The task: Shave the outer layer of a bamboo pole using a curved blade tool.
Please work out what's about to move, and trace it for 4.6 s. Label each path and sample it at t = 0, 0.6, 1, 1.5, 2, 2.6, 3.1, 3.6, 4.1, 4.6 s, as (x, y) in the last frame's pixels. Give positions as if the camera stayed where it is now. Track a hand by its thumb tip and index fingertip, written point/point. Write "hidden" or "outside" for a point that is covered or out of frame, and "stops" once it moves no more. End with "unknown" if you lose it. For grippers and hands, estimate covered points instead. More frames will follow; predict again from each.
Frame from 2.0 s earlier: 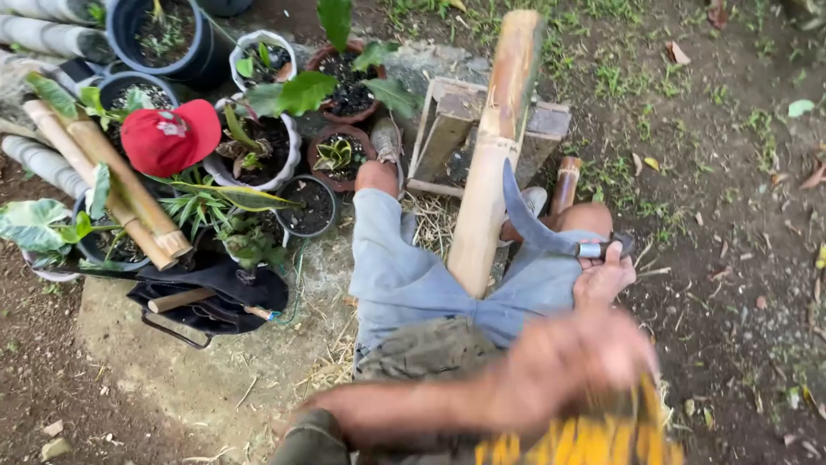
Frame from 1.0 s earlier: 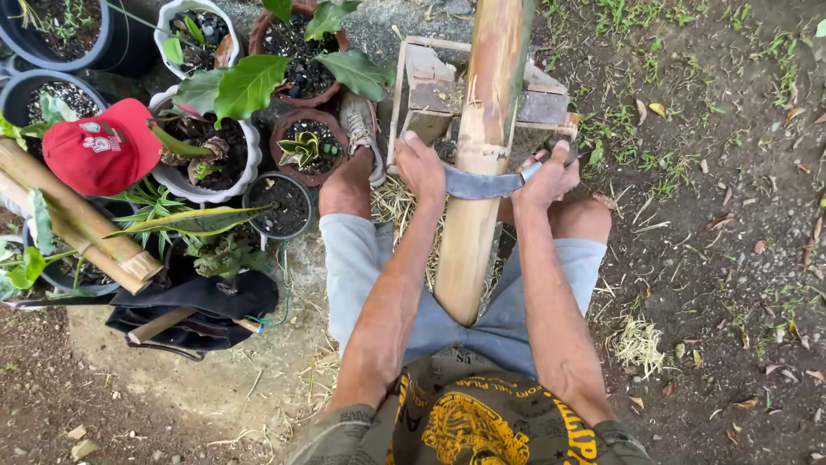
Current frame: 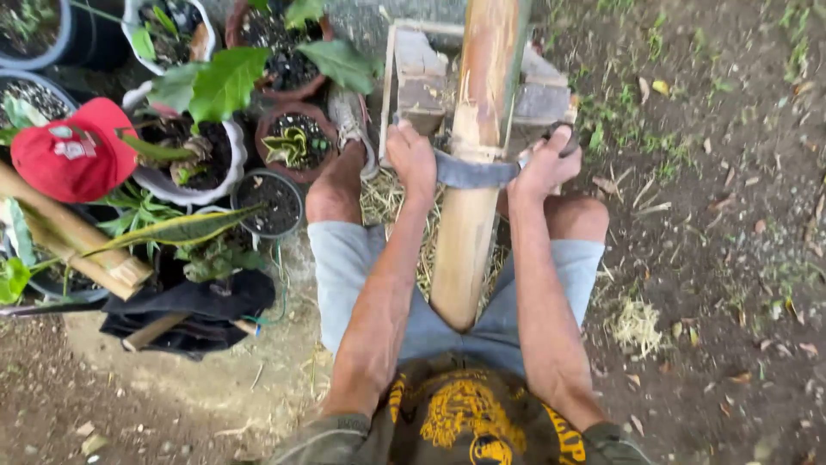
curved sickle blade: (480, 176) (482, 178) (486, 182) (485, 179) (480, 191) (483, 166) (474, 204) (490, 133) (512, 216) (488, 296)
left hand: (402, 127)/(410, 136) (408, 112)/(417, 119) (410, 109)/(416, 113) (410, 122)/(416, 133) (407, 127)/(410, 131) (406, 111)/(410, 117) (395, 162)/(404, 170) (427, 107)/(434, 112) (453, 196)/(460, 197) (435, 290)/(440, 291)
right hand: (566, 125)/(552, 131) (571, 125)/(557, 128) (569, 116)/(564, 112) (570, 125)/(560, 127) (566, 134)/(555, 134) (566, 116)/(565, 111) (556, 141)/(558, 137) (583, 68)/(571, 77) (615, 157)/(601, 158) (570, 246)/(568, 242)

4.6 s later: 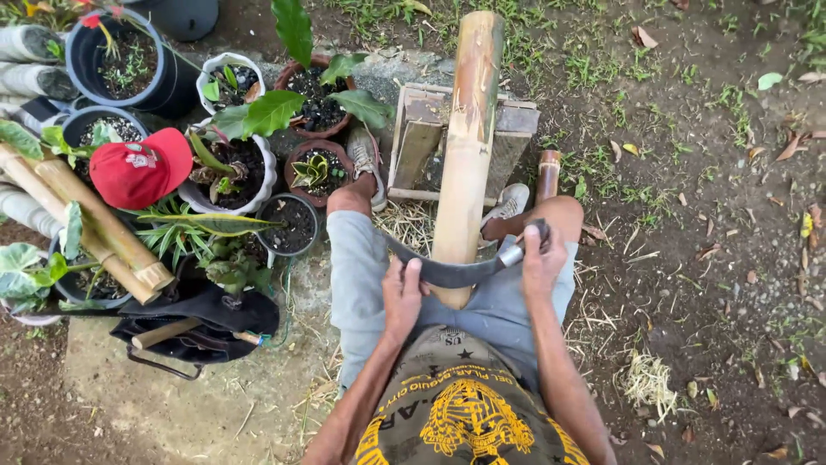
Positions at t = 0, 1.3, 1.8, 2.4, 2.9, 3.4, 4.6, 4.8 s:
curved sickle blade: (465, 274) (452, 268) (448, 268) (446, 266) (452, 265) (461, 244) (463, 210) (463, 202)
left hand: (417, 262)/(422, 265) (437, 271)/(439, 273) (434, 270)/(436, 275) (431, 266)/(433, 269) (437, 267)/(438, 272) (415, 212)/(424, 227) (403, 170)/(408, 184) (407, 165)/(410, 176)
right hand: (531, 227)/(531, 229) (495, 236)/(493, 233) (486, 247)/(490, 237) (482, 240)/(484, 234) (491, 239)/(488, 236) (498, 225)/(500, 223) (524, 177)/(508, 182) (524, 170)/(510, 176)

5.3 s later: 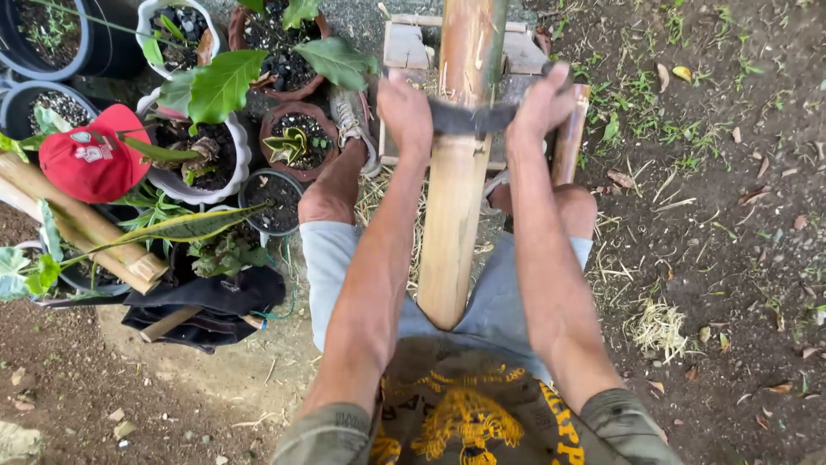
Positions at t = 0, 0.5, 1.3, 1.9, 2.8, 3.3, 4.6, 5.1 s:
curved sickle blade: (472, 120) (502, 70) (472, 200) (471, 178) (478, 119) (471, 180) (517, 115) (587, 191)
thick, partly shaved bamboo pole: (461, 145) (453, 162) (464, 172) stops
left hand: (393, 76)/(403, 89) (478, 262)/(422, 226) (436, 211)/(419, 198) (394, 143)/(400, 147) (398, 79)/(404, 90) (395, 141)/(400, 147) (414, 68)/(426, 77) (441, 43)/(446, 46)
right hand: (562, 66)/(543, 78) (590, 42)/(570, 44) (564, 140)/(547, 144) (560, 126)/(552, 128) (576, 68)/(556, 79) (556, 128)/(541, 130) (643, 62)/(618, 64) (668, 179)/(644, 176)

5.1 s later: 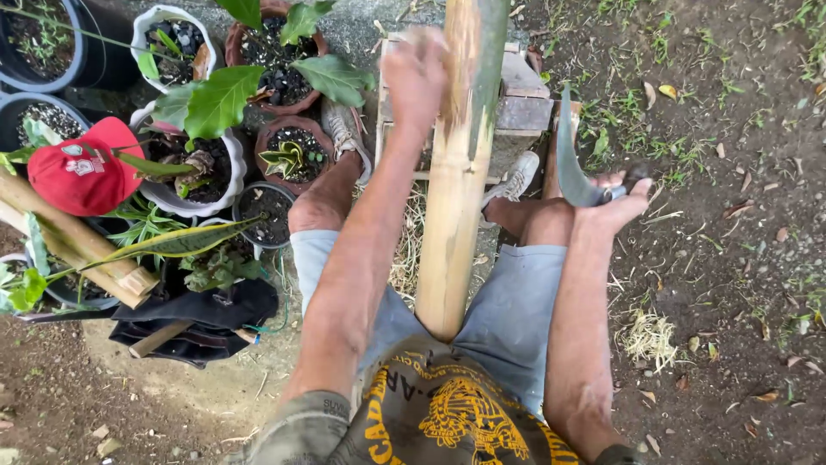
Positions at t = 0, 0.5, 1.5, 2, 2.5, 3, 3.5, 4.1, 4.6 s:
curved sickle blade: (581, 191) (562, 181) (462, 174) (464, 168) (470, 151) (466, 178) (485, 75) (466, 144) (468, 187)
thick, partly shaved bamboo pole: (461, 167) (462, 161) (465, 148) (465, 148) (465, 148) (465, 148) (465, 148) (466, 164) (476, 162)
left hand: (439, 42)/(444, 45) (437, 111)/(440, 105) (392, 130)/(393, 143) (397, 115)/(396, 125) (408, 100)/(409, 110) (399, 130)/(399, 138) (458, 127)/(422, 108) (473, 239)/(452, 201) (401, 152)/(405, 161)
right hand: (660, 181)/(636, 177) (649, 164)/(620, 162) (542, 130)/(525, 140) (550, 116)/(531, 124) (559, 99)/(541, 106) (546, 136)/(527, 143) (602, 21)/(577, 39) (574, 77)/(552, 90) (550, 138)/(534, 152)

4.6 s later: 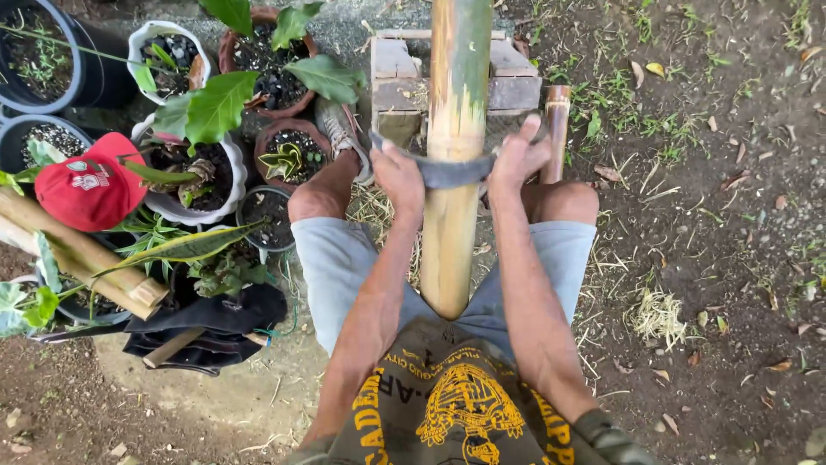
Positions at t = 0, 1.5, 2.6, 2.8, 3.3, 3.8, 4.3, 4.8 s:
curved sickle blade: (457, 173) (466, 120) (488, 10) (479, 38) (467, 161) (475, 104) outside (472, 146)
left hand: (388, 142)/(392, 151) (392, 87)/(398, 98) outside outside/(407, 4) (391, 117)/(397, 131) (394, 56)/(408, 72) outside (395, 105)/(403, 115)
right hand: (535, 118)/(520, 133) (552, 67)/(537, 81) outside outside (553, 102)/(549, 102) (567, 43)/(551, 58) outside (558, 78)/(544, 89)

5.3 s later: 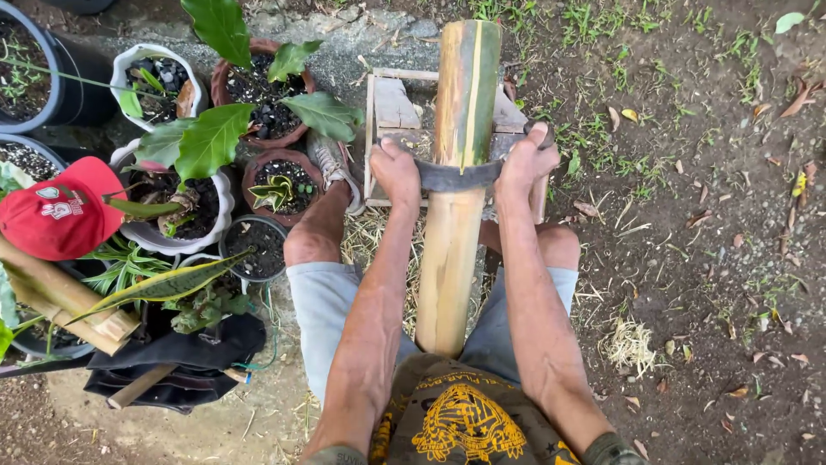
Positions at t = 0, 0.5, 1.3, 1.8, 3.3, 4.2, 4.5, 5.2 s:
curved sickle blade: (460, 178) (472, 103) (462, 145) (459, 153) (461, 188) (486, 33) (482, 32) (462, 183)
left hand: (384, 138)/(394, 151) (393, 60)/(402, 74) (390, 110)/(396, 125) (385, 124)/(399, 140) (393, 155)/(394, 156) outside outside (395, 151)/(395, 161)
right hand: (539, 125)/(524, 140) (562, 44)/(544, 60) (548, 74)/(533, 88) (541, 95)/(527, 108) (537, 126)/(524, 133) outside outside/(558, 8) (532, 125)/(519, 136)

